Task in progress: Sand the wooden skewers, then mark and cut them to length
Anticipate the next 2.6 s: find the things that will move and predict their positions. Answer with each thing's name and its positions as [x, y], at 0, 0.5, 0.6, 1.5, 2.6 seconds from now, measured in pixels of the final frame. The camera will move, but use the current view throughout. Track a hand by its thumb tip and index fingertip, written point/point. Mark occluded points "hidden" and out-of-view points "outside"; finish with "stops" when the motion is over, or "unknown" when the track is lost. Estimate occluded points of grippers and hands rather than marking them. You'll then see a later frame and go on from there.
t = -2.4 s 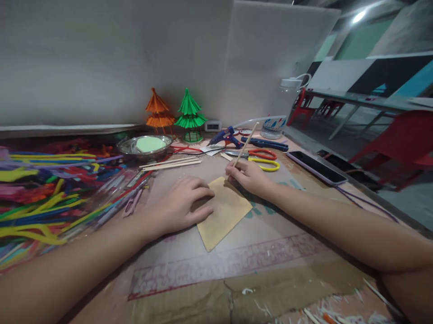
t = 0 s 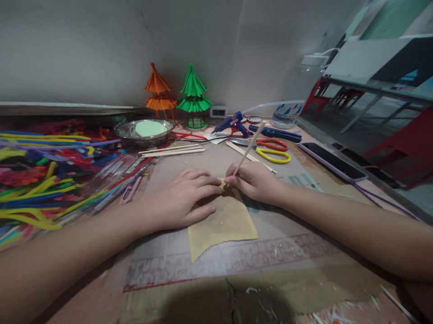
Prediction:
wooden skewer: [247, 151] [238, 143] [234, 146] [233, 145] [241, 145]

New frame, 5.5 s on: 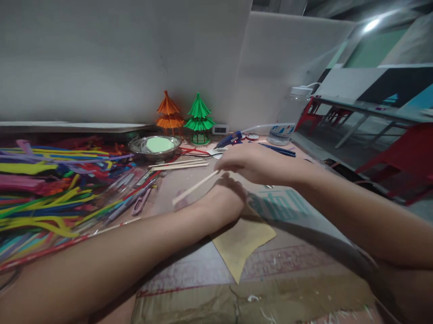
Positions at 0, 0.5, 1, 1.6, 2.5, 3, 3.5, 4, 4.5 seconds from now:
wooden skewer: [198, 185] [244, 168] [243, 167] [245, 159] [242, 159] [243, 160] [249, 163] [243, 160] [243, 160]
yellow sandpaper piece: [242, 238] [230, 225] stops
left hand: [256, 195]/[246, 185] [221, 218]/[228, 210] stops
right hand: [227, 167]/[217, 175] [237, 167]/[240, 174] [238, 166]/[238, 172] [231, 187]/[235, 189] [229, 187]/[232, 192] [230, 187]/[232, 191] [229, 186]/[231, 191] stops

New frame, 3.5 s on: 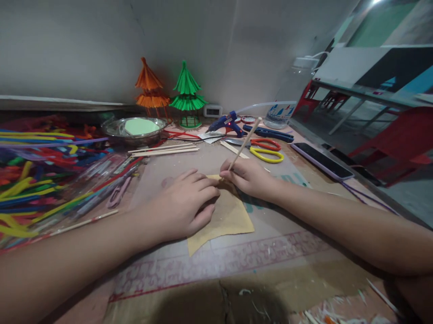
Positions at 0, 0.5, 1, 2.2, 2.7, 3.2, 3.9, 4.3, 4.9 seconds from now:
wooden skewer: [244, 146] [237, 142] [238, 143] [292, 176] [196, 142] [226, 131] [234, 157] [213, 188] [199, 177]
yellow sandpaper piece: [223, 213] [223, 213] [223, 213] [207, 190] [177, 187] [171, 182] [176, 181] [173, 174] [173, 173]
left hand: [215, 205]/[218, 199] [215, 206]/[219, 201] [215, 205]/[219, 199] [202, 187]/[205, 184] [169, 184]/[172, 185] [164, 179]/[166, 175] [168, 178]/[168, 177] [167, 169]/[163, 169] [167, 169]/[164, 169]
right hand: [221, 172]/[224, 177] [221, 169]/[225, 176] [221, 170]/[225, 176] [300, 201]/[314, 241] [202, 158]/[214, 173] [225, 142]/[231, 160] [248, 179]/[257, 196] [225, 192]/[237, 209] [222, 206]/[235, 225]

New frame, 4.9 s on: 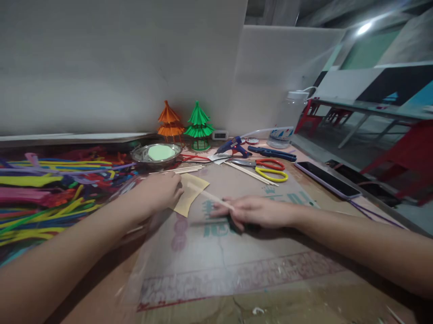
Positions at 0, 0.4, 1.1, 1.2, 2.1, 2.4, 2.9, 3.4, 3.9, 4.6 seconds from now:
wooden skewer: [212, 197] [249, 157] [237, 168] [220, 182] [198, 218] [196, 223] [209, 225] [236, 169] [240, 166] [243, 161]
yellow sandpaper piece: [187, 193] [223, 216] [219, 211] stops
translucent plastic sheet: [225, 225] [225, 225] [225, 225] [227, 223] [231, 217] [231, 215] [247, 211] [243, 203] [242, 200] [241, 199]
left hand: [182, 188]/[178, 188] [216, 213]/[218, 203] [170, 291]/[191, 229] [158, 312]/[193, 241] [164, 211]/[167, 207] [172, 209]/[173, 203] [177, 169]/[165, 184] [196, 214]/[193, 217] [200, 208]/[201, 209] [207, 233]/[214, 231]
right hand: [232, 223]/[245, 241] [253, 171]/[252, 193] [233, 184]/[231, 189] [229, 198]/[225, 200] [214, 260]/[209, 228] [215, 264]/[210, 229] [222, 274]/[216, 246] [233, 213]/[228, 209] [234, 210]/[229, 205] [237, 203]/[231, 199]

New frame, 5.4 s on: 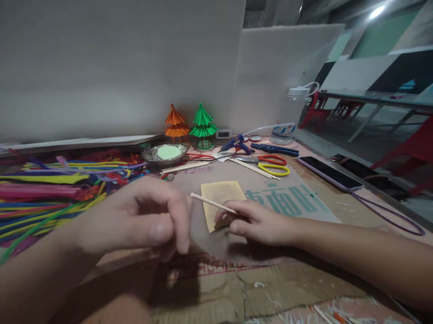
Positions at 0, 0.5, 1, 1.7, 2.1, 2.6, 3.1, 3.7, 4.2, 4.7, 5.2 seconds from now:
wooden skewer: [215, 203] [254, 174] [261, 175] [275, 191] [257, 178] [264, 181] [261, 185] [261, 185] [257, 177] [254, 180] [251, 182]
yellow sandpaper piece: [223, 199] [235, 205] [232, 203] [227, 203] stops
left hand: [179, 246]/[173, 271] [230, 218]/[229, 201] [234, 218]/[248, 216] [237, 226]/[244, 222] [237, 226]/[244, 221] [237, 226]/[244, 222] [237, 226]/[245, 221] [237, 226]/[244, 223] [237, 226]/[244, 220] [238, 206]/[242, 212] [237, 205]/[240, 211]
right hand: [222, 230]/[218, 225] [243, 180]/[248, 191] [246, 200]/[250, 208] [249, 209]/[250, 218] [245, 208]/[249, 216] [247, 208]/[248, 217] [245, 207]/[248, 217] [244, 209]/[247, 218] [245, 200]/[250, 209] [245, 187]/[246, 190] [244, 188]/[244, 191]

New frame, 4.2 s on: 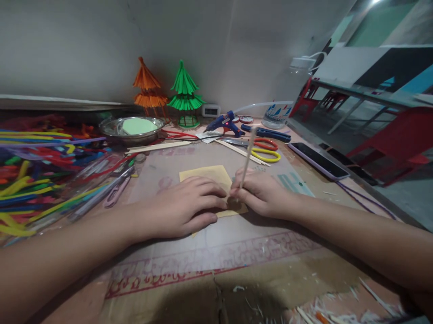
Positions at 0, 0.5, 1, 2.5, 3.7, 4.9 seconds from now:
wooden skewer: [247, 161] [244, 165] [240, 168] [173, 138] hidden hidden
wooden skewer: hidden hidden hidden [235, 146] [227, 177] [218, 185]
left hand: [218, 218]/[228, 211] [221, 196]/[226, 202] [220, 196]/[224, 202] [166, 148]/[167, 150] [198, 184]/[204, 191] [201, 174]/[207, 179]
right hand: [230, 188]/[236, 198] [232, 173]/[232, 177] [231, 175]/[230, 179] [246, 157]/[241, 152] [250, 170]/[239, 152] [248, 163]/[249, 167]

